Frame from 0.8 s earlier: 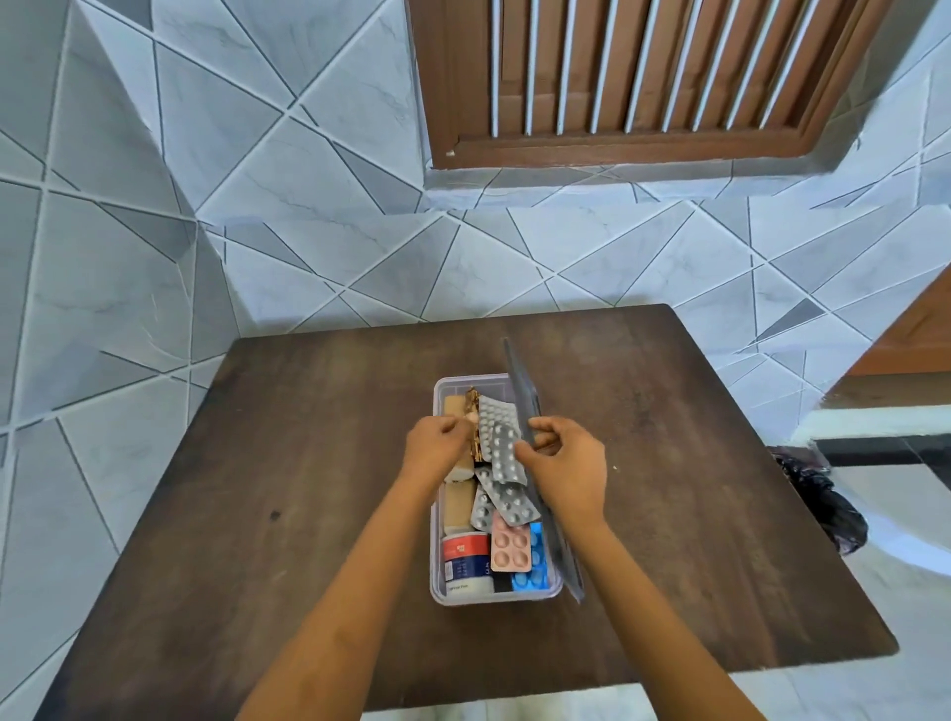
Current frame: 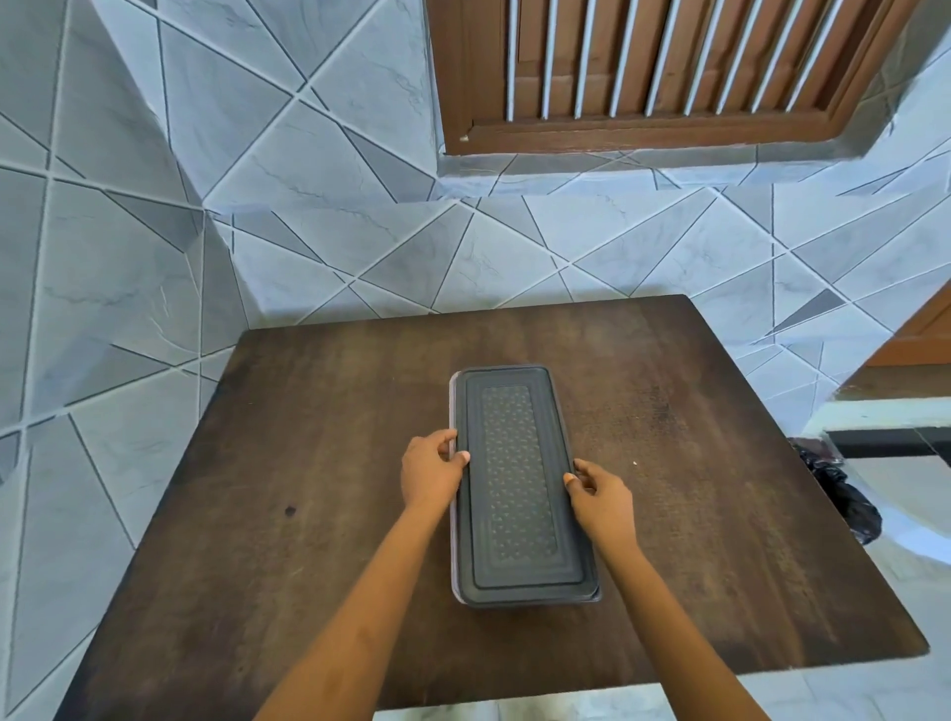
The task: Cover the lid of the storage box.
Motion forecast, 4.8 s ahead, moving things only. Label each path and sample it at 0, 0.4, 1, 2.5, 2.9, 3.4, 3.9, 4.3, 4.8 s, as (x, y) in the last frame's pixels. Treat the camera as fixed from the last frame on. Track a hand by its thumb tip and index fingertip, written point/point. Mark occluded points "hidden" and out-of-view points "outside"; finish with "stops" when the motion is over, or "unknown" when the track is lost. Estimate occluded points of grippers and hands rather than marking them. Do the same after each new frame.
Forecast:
dark grey plastic lid: (519, 479) (508, 480) (510, 478) (498, 476) (497, 482) (496, 479) (496, 476) (498, 479) (501, 487)
clear plastic storage box of medicines: (516, 489) (504, 489) (502, 488) (500, 478) (499, 479) (499, 480) (500, 479) (502, 489) (503, 505)
left hand: (465, 453)/(452, 431) (452, 457)/(449, 463) (457, 457)/(461, 447) (442, 366)/(455, 389) (446, 368)/(441, 394) (447, 421)/(450, 437) (448, 430)/(451, 439) (449, 485)/(450, 488) (452, 494)/(446, 503)
right hand: (569, 477)/(577, 461) (561, 475)/(569, 460) (569, 478)/(570, 465) (533, 365)/(538, 387) (529, 365)/(532, 380) (535, 410)/(533, 418) (538, 420)/(537, 428) (549, 485)/(549, 482) (552, 497)/(552, 504)

